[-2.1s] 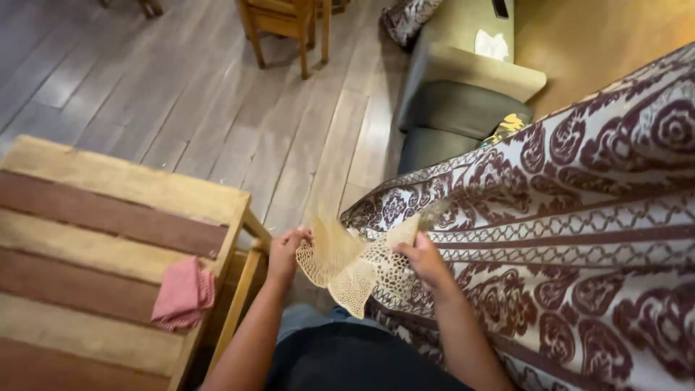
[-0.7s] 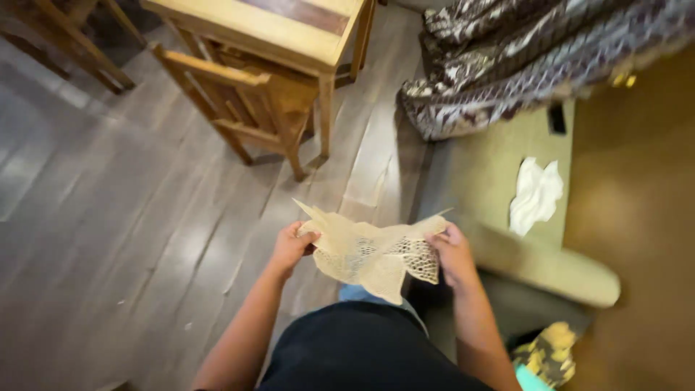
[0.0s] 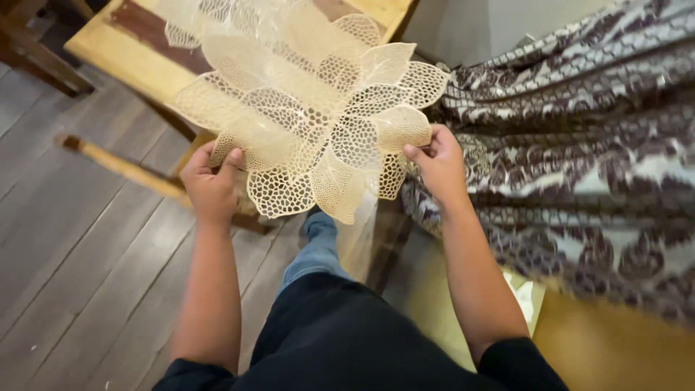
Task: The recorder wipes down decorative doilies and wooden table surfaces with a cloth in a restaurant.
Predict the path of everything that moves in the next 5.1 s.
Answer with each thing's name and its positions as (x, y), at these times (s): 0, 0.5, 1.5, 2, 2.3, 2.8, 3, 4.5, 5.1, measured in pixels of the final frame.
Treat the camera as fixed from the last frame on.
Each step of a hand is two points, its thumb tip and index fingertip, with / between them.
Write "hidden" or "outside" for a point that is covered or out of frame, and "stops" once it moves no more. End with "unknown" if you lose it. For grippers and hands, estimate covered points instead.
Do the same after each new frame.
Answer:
beige floral lace doily: (309, 92) outside (276, 15) (275, 13) (280, 24) (280, 24) (280, 24) hidden hidden
left hand: (237, 151)/(232, 143) (254, 44)/(247, 39) (329, 96)/(307, 109) (330, 103)/(311, 112) (367, 126)/(351, 128) (364, 266)/(364, 268) (364, 309)/(363, 303) outside outside
right hand: (406, 150)/(416, 136) (374, 12)/(380, 1) (367, 40)/(357, 31) (370, 44)/(360, 31) (368, 74)/(354, 68) (356, 253)/(335, 262) (356, 293)/(335, 308) outside outside

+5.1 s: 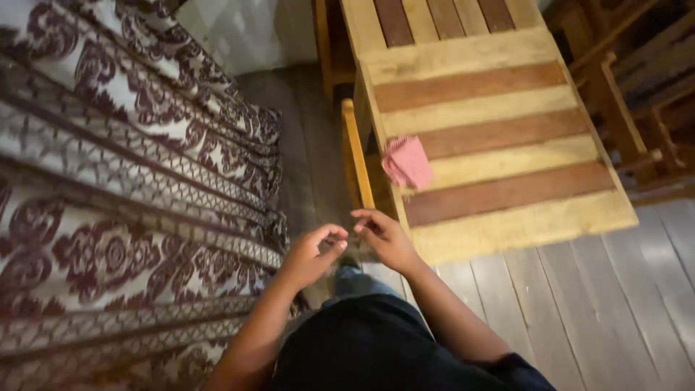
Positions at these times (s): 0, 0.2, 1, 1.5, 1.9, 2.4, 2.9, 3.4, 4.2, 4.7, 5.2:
red and white checkered cloth: (407, 162) (407, 162) (407, 162) (405, 160) (390, 142) (396, 102) (365, 58) (377, 80) (376, 87) (392, 117) (421, 126)
left hand: (345, 244)/(343, 236) (340, 193)/(339, 187) (324, 67)/(327, 67) (373, 76)/(376, 79) (383, 81)/(386, 85) (383, 66)/(390, 72) (370, 32)/(396, 36) (382, 56)/(410, 51) (371, 79)/(378, 83) (396, 103)/(410, 114) (432, 106)/(447, 114)
right hand: (359, 230)/(354, 215) (348, 178)/(344, 165) (350, 103)/(359, 103) (374, 155)/(409, 142) (378, 142)/(418, 130) (406, 113)/(404, 118) (400, 54)/(394, 51) (380, 69)/(407, 98) (379, 67)/(386, 65) (410, 113)/(408, 113) (437, 121)/(440, 122)

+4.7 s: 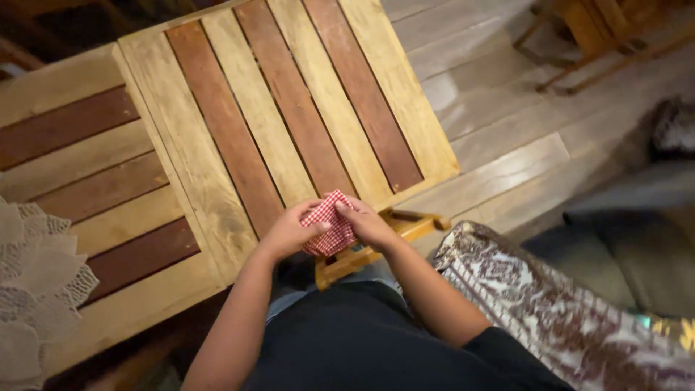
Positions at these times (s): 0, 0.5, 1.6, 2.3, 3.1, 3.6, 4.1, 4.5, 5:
red and white checkered cloth: (330, 224) (336, 182) (178, 278) (318, 173) (198, 170) (156, 50) (250, 221) (267, 83) (314, 188)
left hand: (328, 225)/(327, 204) (320, 180)/(312, 160) (190, 263)/(192, 242) (170, 264)/(162, 249) (174, 174)/(159, 157) (167, 175)/(154, 158) (173, 173)/(158, 157) stops
right hand: (336, 205)/(322, 206) (340, 171)/(333, 167) (181, 261)/(189, 227) (321, 163)/(316, 167) (209, 191)/(190, 171) (153, 70)/(148, 47) (261, 243)/(252, 216) (268, 103)/(269, 87) (309, 195)/(322, 175)

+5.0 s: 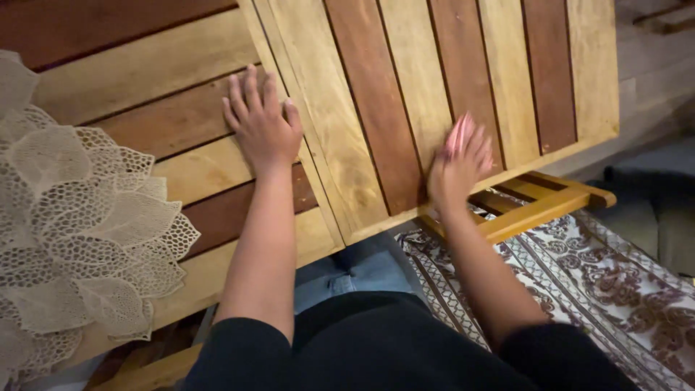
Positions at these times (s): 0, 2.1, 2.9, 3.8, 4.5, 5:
red and white checkered cloth: (465, 143) (337, 19) hidden outside (489, 36) (481, 156)
left hand: (287, 103)/(268, 75) (297, 84)/(273, 68) (290, 81)/(271, 63) (291, 93)/(277, 76) (296, 89)/(279, 72) (299, 89)/(286, 72)
right hand: (446, 147)/(470, 124) (342, 50)/(323, 21) outside outside (475, 51)/(473, 24) (474, 178)/(463, 149)

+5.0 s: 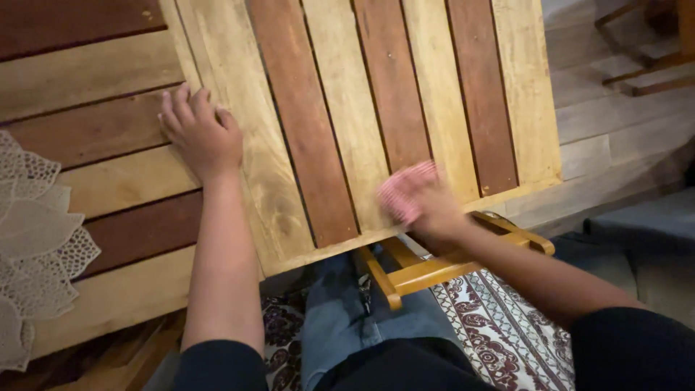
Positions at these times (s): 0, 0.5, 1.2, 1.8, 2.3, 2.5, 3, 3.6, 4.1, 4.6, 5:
red and white checkered cloth: (409, 192) (330, 131) (487, 51) (544, 101) (488, 180) (545, 102) (501, 135) (474, 20) outside outside (473, 3)
left hand: (219, 111)/(205, 93) (245, 123)/(234, 97) (398, 121)/(380, 89) (402, 123)/(382, 91) (401, 121)/(382, 91) (400, 120)/(379, 90) (392, 93)/(375, 79) stops
right hand: (402, 216)/(392, 184) (337, 150)/(319, 124) (477, 72)/(470, 54) (531, 116)/(534, 86) (488, 205)/(473, 179) (528, 123)/(528, 92) (505, 159)/(486, 131) (474, 47)/(456, 18) (455, 16)/outside outside (470, 15)/outside

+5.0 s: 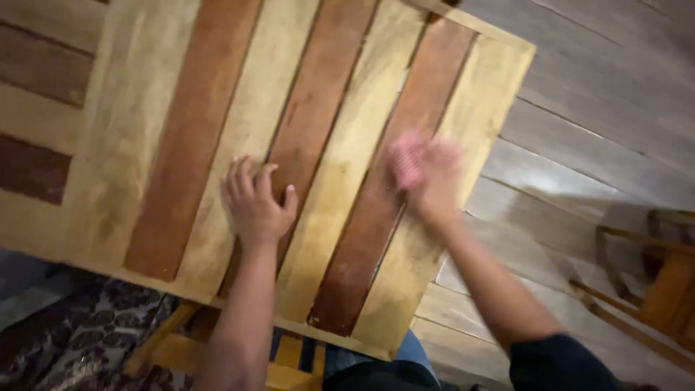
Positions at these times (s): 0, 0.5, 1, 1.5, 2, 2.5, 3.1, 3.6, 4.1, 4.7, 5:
red and white checkered cloth: (419, 161) (295, 133) (337, 6) (349, 34) (257, 139) (240, 1) (425, 38) (394, 241) (333, 243) (270, 359) outside
left hand: (287, 185)/(271, 167) (277, 183)/(248, 161) (276, 179)/(249, 160) (272, 181)/(236, 157) (276, 185)/(241, 163) (277, 183)/(235, 160) (284, 184)/(244, 162) (284, 182)/(255, 167) (288, 187)/(256, 165) (172, 383)/(175, 354) outside
right hand: (410, 168)/(413, 140) (287, 154)/(275, 124) (317, 19)/outside (327, 56)/(331, 18) (250, 156)/(230, 135) (214, 18)/(221, 7) (397, 54)/(398, 22) (390, 253)/(379, 226) (329, 261)/(314, 237) (280, 360)/(274, 320) outside

